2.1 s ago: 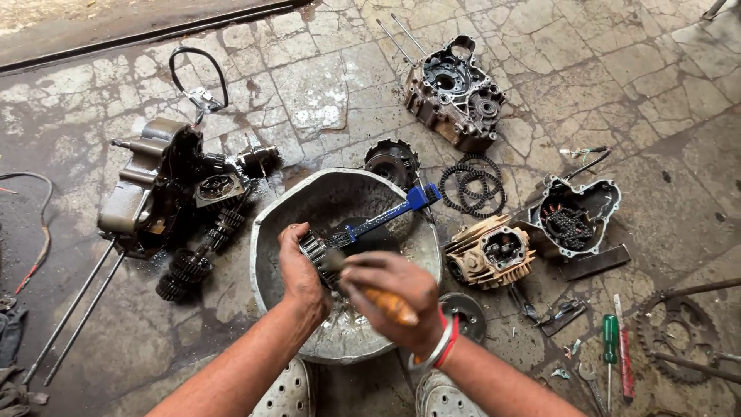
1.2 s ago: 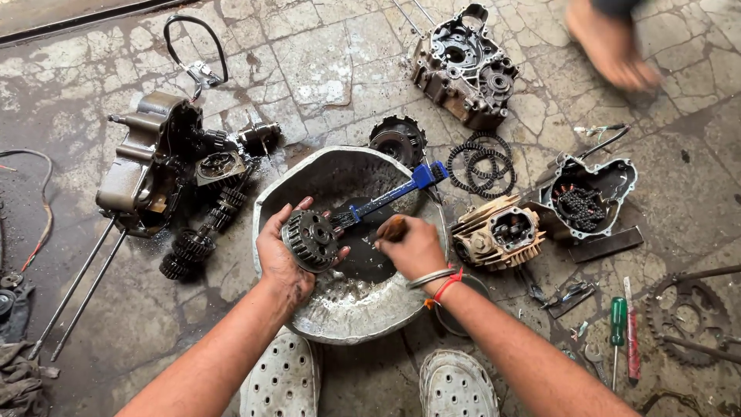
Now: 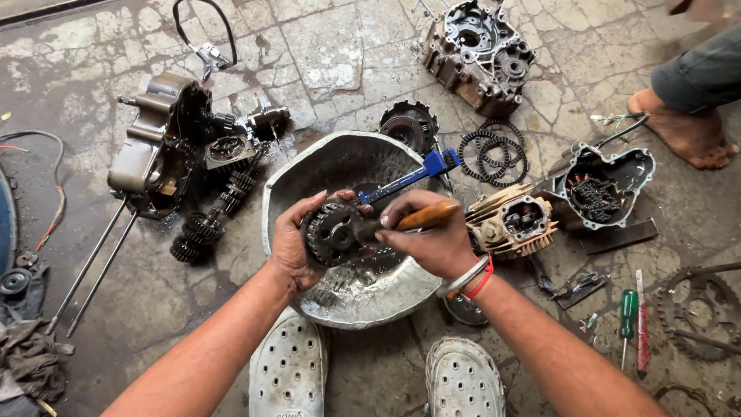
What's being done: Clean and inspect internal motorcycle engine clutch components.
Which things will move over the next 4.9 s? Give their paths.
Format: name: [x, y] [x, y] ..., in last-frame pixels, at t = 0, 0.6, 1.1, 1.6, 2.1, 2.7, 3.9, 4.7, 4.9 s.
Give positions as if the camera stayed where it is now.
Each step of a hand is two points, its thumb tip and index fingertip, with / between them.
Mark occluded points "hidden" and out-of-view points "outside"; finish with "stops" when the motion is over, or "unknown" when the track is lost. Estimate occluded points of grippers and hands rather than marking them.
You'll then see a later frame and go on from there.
wooden-handled cleaning brush: [411, 220] [404, 219] [396, 223] [396, 228] [412, 212] [403, 206] [403, 213] [389, 230] [412, 207]
left hand: [319, 193]/[352, 195] [322, 195]/[353, 195] [324, 191]/[355, 191] [326, 197]/[354, 199] [326, 191]/[360, 201] [345, 196]/[374, 219] [307, 192]/[346, 192] [304, 186]/[324, 196] [294, 190]/[328, 194]
right hand: [382, 236]/[393, 225] [369, 233]/[385, 222] [363, 234]/[377, 224] [374, 234]/[384, 226] [373, 220]/[377, 204] [365, 234]/[368, 214] [387, 228]/[387, 215] [381, 245]/[377, 229] [385, 223]/[385, 209]

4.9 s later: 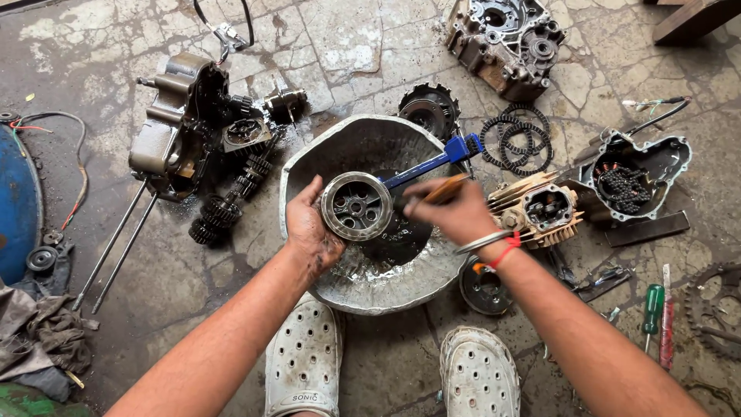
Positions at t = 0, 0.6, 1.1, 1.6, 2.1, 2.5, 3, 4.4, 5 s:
toothed metal clutch hub: [355, 207] [373, 212] [380, 208] [377, 216] [376, 215] [371, 213] [367, 208] [377, 209] [376, 207]
wooden-handled cleaning brush: [435, 195] [407, 198] [430, 192] [440, 181] [448, 176] [440, 190] [440, 183] [406, 243] [414, 212]
left hand: [316, 175]/[350, 180] [354, 175]/[385, 178] [361, 171]/[384, 175] [361, 178]/[380, 184] [350, 167]/[378, 183] [338, 159]/[376, 178] [328, 159]/[373, 173] [336, 158]/[382, 181] [329, 158]/[383, 177]
right hand: [407, 210]/[407, 196] [373, 217]/[382, 204] [385, 190]/[394, 176] [402, 180]/[412, 162] [413, 173]/[422, 164] [409, 190]/[414, 176] [405, 183]/[412, 170] [372, 242]/[374, 230] [372, 217]/[380, 204]

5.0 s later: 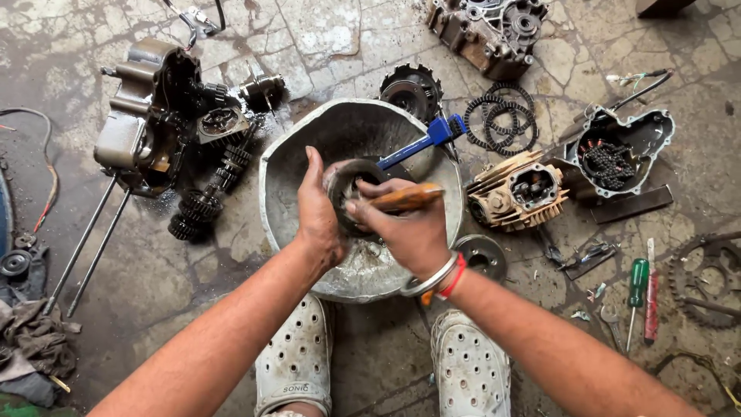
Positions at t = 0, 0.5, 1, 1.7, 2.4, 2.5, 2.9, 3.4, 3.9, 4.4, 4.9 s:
toothed metal clutch hub: [358, 197] [360, 204] [360, 202] [362, 200] [355, 200] [357, 197] [360, 203] [361, 207] [361, 211] [356, 207] [328, 197]
wooden-handled cleaning brush: [396, 200] [388, 192] [408, 181] [394, 216] [421, 200] [441, 192] [399, 222] [421, 213] [432, 205] [415, 206] [428, 177]
left hand: [306, 148]/[363, 165] [316, 151]/[366, 170] [314, 147]/[363, 170] [312, 146]/[365, 168] [297, 144]/[364, 167] [291, 140]/[362, 162] [305, 145]/[369, 172] [299, 140]/[375, 168] [290, 146]/[370, 174] [285, 148]/[360, 173] [269, 148]/[333, 167]
right hand: [353, 208]/[361, 194] [365, 195]/[372, 177] [373, 187]/[381, 167] [365, 219]/[378, 207] [382, 206]/[387, 192] [398, 192]/[406, 176] [356, 230]/[363, 208] [372, 211]/[386, 185] [395, 207]/[398, 190] [381, 206]/[384, 191] [390, 190]/[398, 181]

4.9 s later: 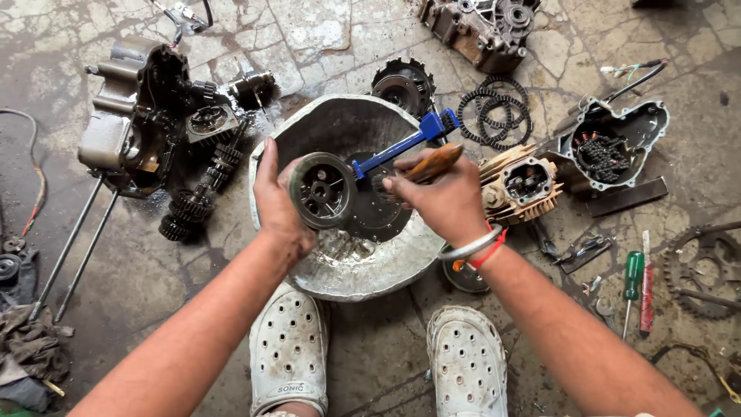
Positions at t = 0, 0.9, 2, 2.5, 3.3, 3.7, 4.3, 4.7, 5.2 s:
toothed metal clutch hub: [322, 190] [341, 214] [354, 201] [356, 193] [349, 200] [357, 209] [352, 178] [362, 199] [346, 197]
wooden-handled cleaning brush: [424, 169] [358, 206] [412, 180] [406, 185] [390, 196] [400, 197] [418, 199] [404, 217] [409, 204]
left hand: [260, 140]/[327, 159] [294, 154]/[342, 183] [291, 153]/[343, 168] [293, 147]/[351, 166] [300, 147]/[360, 168] [319, 169]/[364, 178] [326, 133]/[359, 151] [328, 146]/[368, 171] [329, 153]/[349, 168]
right hand: [385, 182]/[393, 173] [355, 212]/[353, 201] [377, 174]/[385, 173] [361, 191]/[364, 179] [380, 202]/[377, 194] [365, 211]/[371, 209] [386, 206]/[396, 182] [365, 227]/[367, 202] [383, 213]/[385, 192]

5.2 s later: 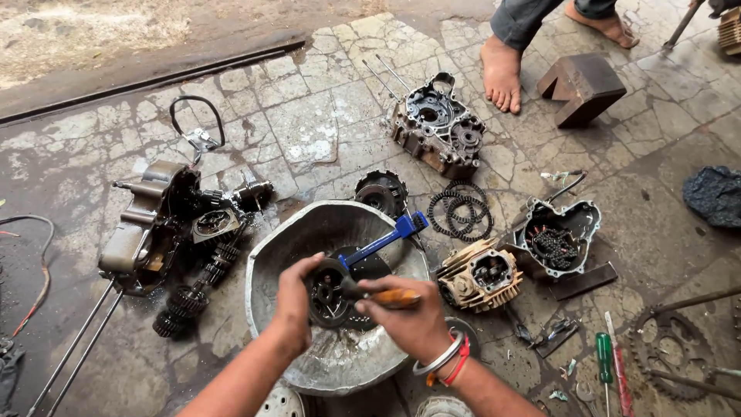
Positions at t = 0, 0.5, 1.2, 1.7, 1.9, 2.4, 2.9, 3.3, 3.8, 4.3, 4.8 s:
toothed metal clutch hub: [328, 292] [331, 282] [330, 288] [331, 291] [331, 314] [330, 311] [230, 208] [214, 213] [203, 225] stops
wooden-handled cleaning brush: [383, 297] [403, 288] [412, 289] [415, 287] [416, 287] [419, 284] [427, 285] [481, 285] [456, 337] [481, 331] [361, 280]
round clutch pressure plate: [455, 343] [455, 343] [455, 343] [455, 343] [455, 343] [455, 343] [455, 343] [455, 343] [452, 345] [478, 343] [346, 279]
left hand: [312, 252]/[330, 264] [344, 271]/[323, 266] [349, 282]/[325, 273] [352, 293]/[328, 278] [351, 280]/[344, 290] [345, 272]/[342, 281] [259, 187]/[236, 195] [245, 217]/[225, 204] [275, 198]/[276, 196] [303, 203]/[344, 207] [334, 224]/[382, 242]
right hand: [360, 306]/[362, 286] [375, 297]/[381, 274] [384, 296]/[391, 274] [387, 295]/[394, 274] [387, 294]/[393, 274] [389, 290]/[396, 271] [398, 291]/[403, 272] [463, 281]/[454, 274] [442, 382]/[481, 318] [476, 387]/[515, 337] [349, 325]/[371, 229]

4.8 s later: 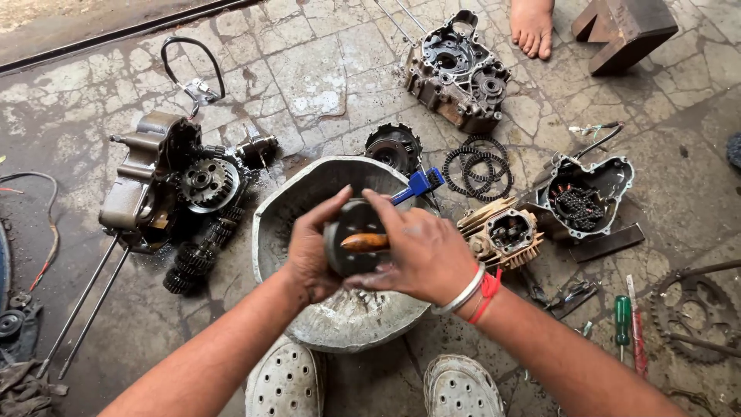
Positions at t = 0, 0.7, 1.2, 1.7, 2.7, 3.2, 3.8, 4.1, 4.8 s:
wooden-handled cleaning brush: [370, 242] [371, 251] [393, 237] [376, 266] [386, 265] [384, 265] [374, 278] [388, 242] [411, 293]
round clutch pressure plate: [354, 239] [316, 233] [314, 235] [321, 235] [332, 248] [335, 246] [333, 250] [341, 249] [353, 258]
left hand: [342, 183]/[393, 203] [303, 197]/[338, 191] [299, 200]/[333, 194] [307, 187]/[339, 201] [323, 203]/[350, 214] [325, 201]/[353, 214] [324, 205]/[350, 223] [325, 199]/[360, 223] [341, 206]/[365, 223]
right hand: [358, 287]/[381, 189] [360, 268]/[364, 251] [373, 265]/[376, 255] [341, 270]/[340, 252] [344, 273]/[341, 256] [336, 273]/[335, 255] [333, 283]/[330, 264] [364, 241]/[357, 224] [380, 277]/[380, 237]

